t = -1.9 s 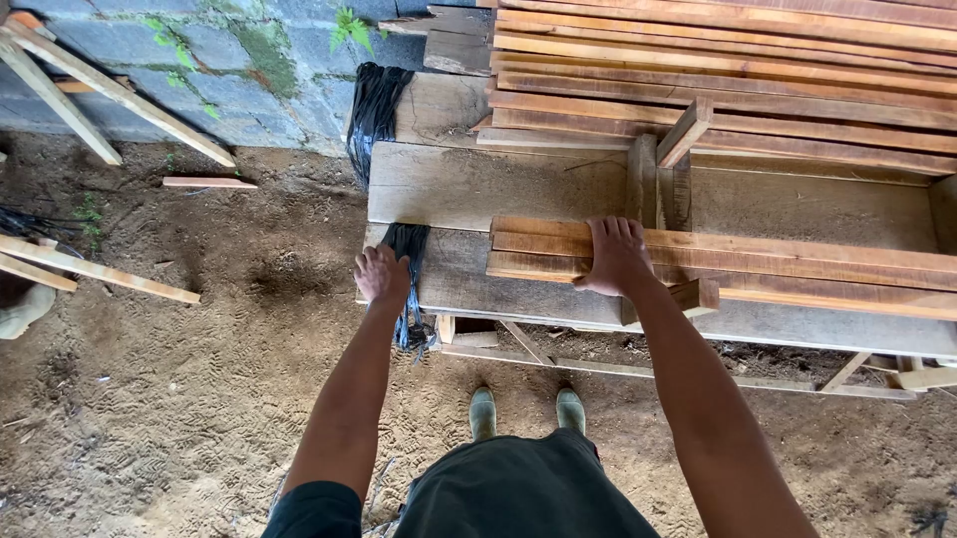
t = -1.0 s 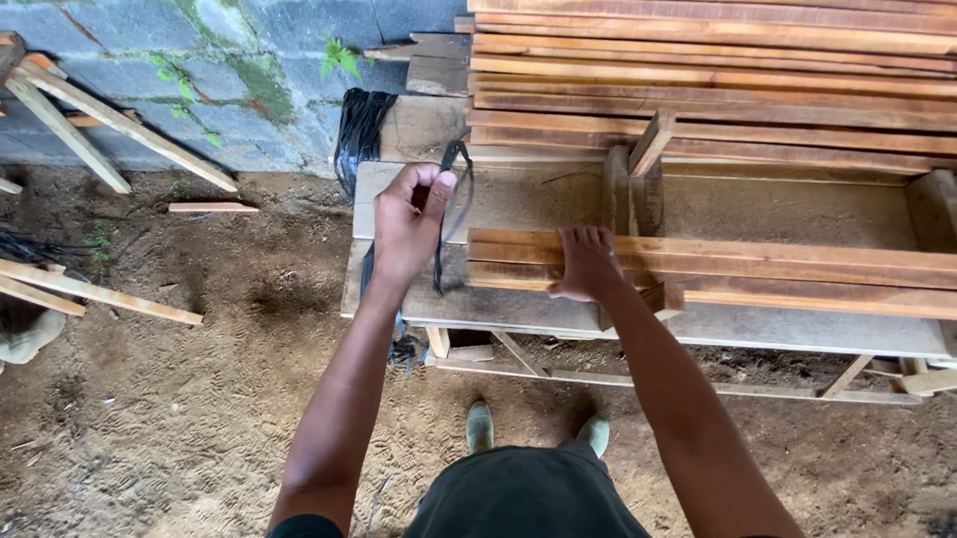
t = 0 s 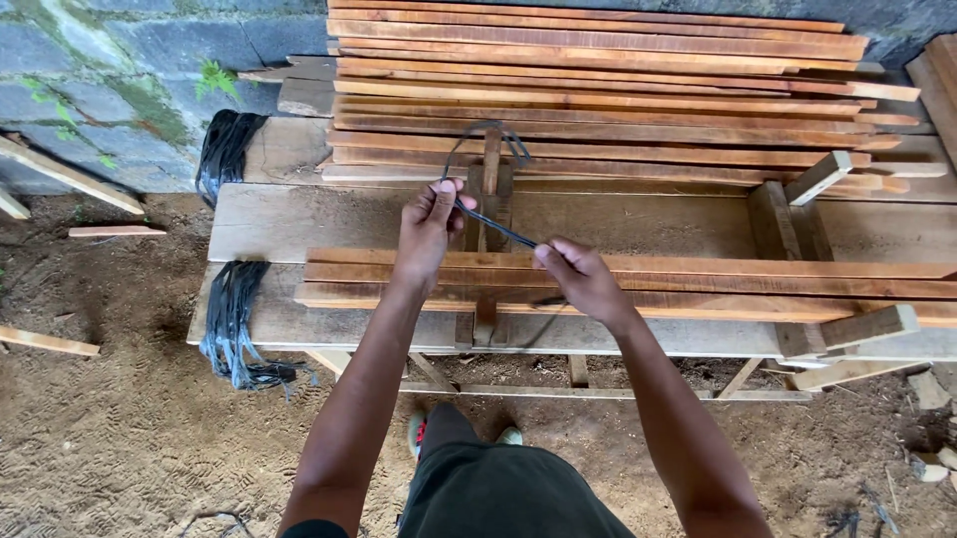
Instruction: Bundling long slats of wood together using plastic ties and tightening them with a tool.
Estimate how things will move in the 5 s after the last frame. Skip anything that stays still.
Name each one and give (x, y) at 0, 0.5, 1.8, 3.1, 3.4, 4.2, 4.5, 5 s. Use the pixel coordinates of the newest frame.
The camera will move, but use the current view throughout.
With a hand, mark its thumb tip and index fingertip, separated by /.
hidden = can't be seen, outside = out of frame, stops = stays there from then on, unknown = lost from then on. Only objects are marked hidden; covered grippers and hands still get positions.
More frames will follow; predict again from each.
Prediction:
black plastic tie strip: (486, 221) (500, 217) (555, 201) (556, 247) (556, 245) (565, 326) (562, 329) (559, 333)
left hand: (447, 184)/(463, 187) (388, 166)/(403, 166) (506, 171)/(518, 170) (568, 337)/(568, 326) (568, 316)/(559, 300) (551, 337)/(556, 335) (547, 334)/(550, 331) (549, 332)/(553, 326)
right hand: (542, 250)/(539, 271) (649, 270)/(638, 280) (603, 228)/(598, 224) (561, 267)/(556, 273) (561, 269)/(553, 275) (569, 258)/(571, 261) (573, 250)/(573, 249) (584, 258)/(598, 251)

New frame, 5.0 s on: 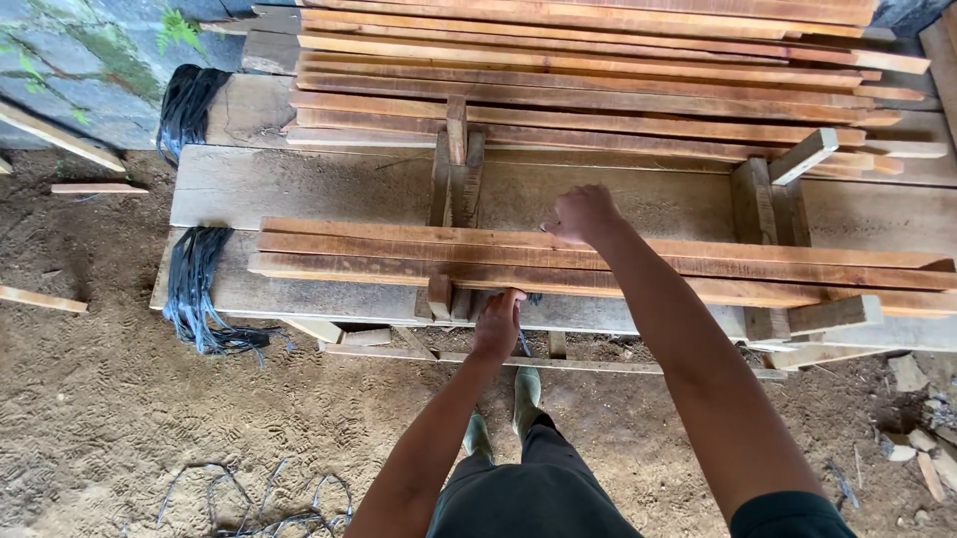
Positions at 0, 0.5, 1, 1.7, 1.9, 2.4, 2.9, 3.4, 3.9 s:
black plastic tie strip: (526, 306) (547, 218) (522, 283) (511, 280) (506, 253) (502, 223) (511, 207) (505, 230) (499, 231)
left hand: (517, 305)/(522, 299) (507, 306)/(509, 309) (486, 350)/(497, 333) (491, 327)/(508, 318) (491, 277)/(507, 271) (489, 217)/(492, 205) (514, 208)/(523, 215) (501, 205)/(494, 195) (479, 190)/(469, 189)
right hand: (554, 229)/(570, 221) (570, 193)/(567, 190) (536, 259)/(531, 254) (513, 232)/(507, 219) (519, 206)/(506, 200) (514, 194)/(508, 186) (555, 132)/(552, 111) (514, 218)/(504, 212) (515, 172)/(509, 179)

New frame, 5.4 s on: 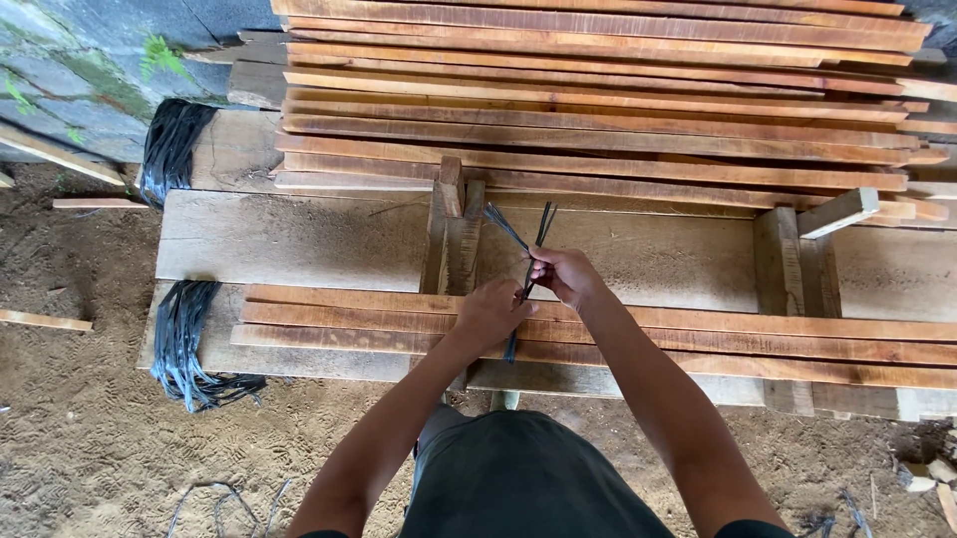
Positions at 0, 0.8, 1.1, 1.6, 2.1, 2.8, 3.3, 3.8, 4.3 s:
black plastic tie strip: (523, 291) (508, 308) (513, 305) (511, 297) (506, 297) (516, 297) (516, 296) (492, 300) (503, 297)
left hand: (533, 299)/(516, 294) (502, 281)/(505, 290) (511, 281)/(515, 296) (509, 271)/(514, 271) (503, 263)/(509, 273) (515, 276)/(514, 274) (505, 280)/(504, 285) (476, 281)/(463, 292) (490, 279)/(486, 283)
right hand: (529, 245)/(533, 255) (531, 298)/(524, 289) (537, 288)/(527, 281) (530, 279)/(520, 274) (537, 291)/(522, 286) (519, 259)/(525, 259) (515, 273)/(524, 275) (491, 286)/(494, 285) (519, 283)/(523, 282)

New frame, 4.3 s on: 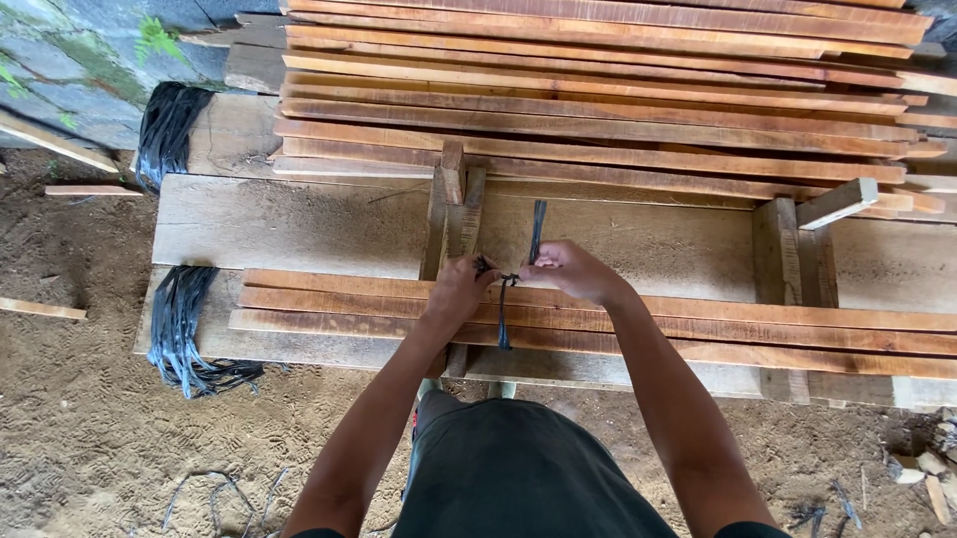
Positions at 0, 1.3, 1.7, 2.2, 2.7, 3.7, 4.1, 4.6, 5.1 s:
black plastic tie strip: (505, 287) (501, 286) (505, 286) (502, 287) (506, 300) (505, 305) (500, 308) (503, 307) (498, 316)
left hand: (492, 269)/(488, 273) (480, 282)/(476, 283) (489, 290)/(475, 293) (489, 252)/(499, 270) (477, 275)/(492, 295) (484, 287)/(487, 314) (484, 294)/(500, 313) (488, 296)/(504, 301) (482, 313)/(495, 305)
right hand: (522, 272)/(527, 271) (521, 239)/(527, 234) (519, 228)/(527, 229) (513, 227)/(504, 235) (525, 224)/(530, 237) (497, 228)/(506, 235) (479, 242)/(496, 253) (500, 227)/(500, 242) (483, 241)/(485, 258)

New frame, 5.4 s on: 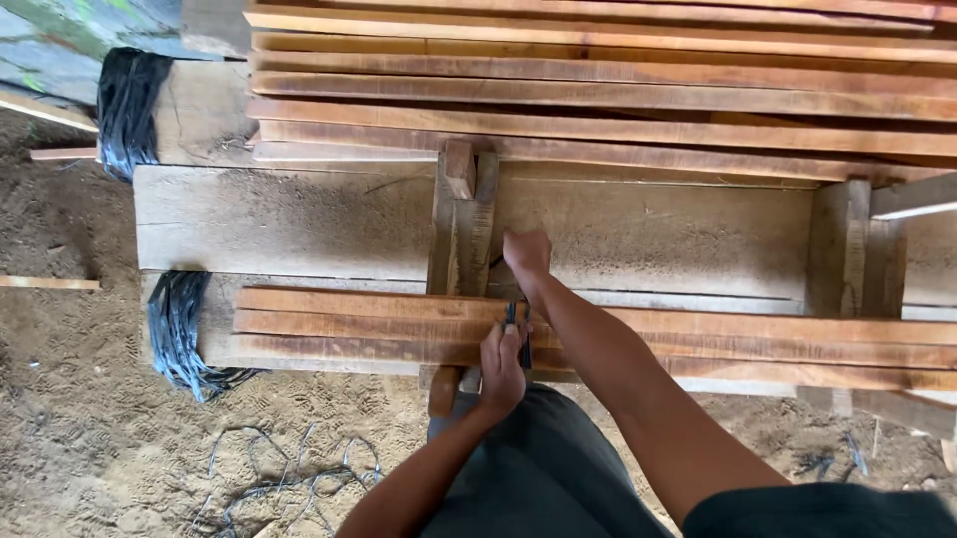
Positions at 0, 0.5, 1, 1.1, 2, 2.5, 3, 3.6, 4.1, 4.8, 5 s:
left hand: (509, 316)/(527, 350) (505, 324)/(521, 352) (502, 325)/(525, 328) (506, 317)/(526, 316) (517, 324)/(533, 341) (513, 313)/(518, 308) (519, 318)/(532, 339) (522, 299)/(514, 284) (508, 264)/(512, 274) (502, 303)/(502, 294) (522, 308)/(509, 334)
right hand: (505, 238)/(511, 252) (521, 229)/(519, 250) (493, 232)/(504, 250) (500, 227)/(505, 243) (502, 241)/(505, 257) (517, 225)/(521, 249) (499, 228)/(505, 245) (574, 257)/(569, 276) (542, 348)/(529, 319) (529, 352)/(521, 316) (527, 351)/(522, 318)

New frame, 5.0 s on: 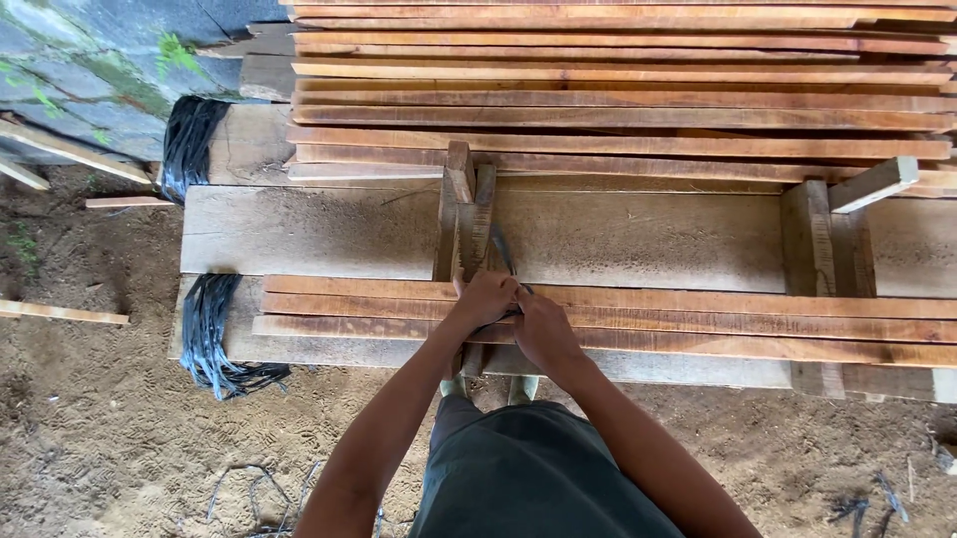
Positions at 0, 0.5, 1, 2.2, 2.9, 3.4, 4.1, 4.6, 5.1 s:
black plastic tie strip: (513, 299) (519, 298) (527, 291) (515, 274) (518, 286) (523, 292) (521, 291) stops
left hand: (515, 276)/(504, 300) (522, 261)/(527, 282) (532, 280)/(532, 285) (516, 283)/(519, 283) (522, 286)/(516, 281) (515, 288)/(502, 272) (513, 277)/(503, 271) (510, 281)/(498, 274) (520, 283)/(507, 280)
right hand: (520, 317)/(517, 291) (528, 314)/(524, 286) (563, 289)/(549, 251) (523, 285)/(521, 266) (526, 295)/(521, 277) (528, 297)/(524, 284) (522, 275)/(517, 276) (511, 270)/(528, 283) (516, 267)/(525, 280)

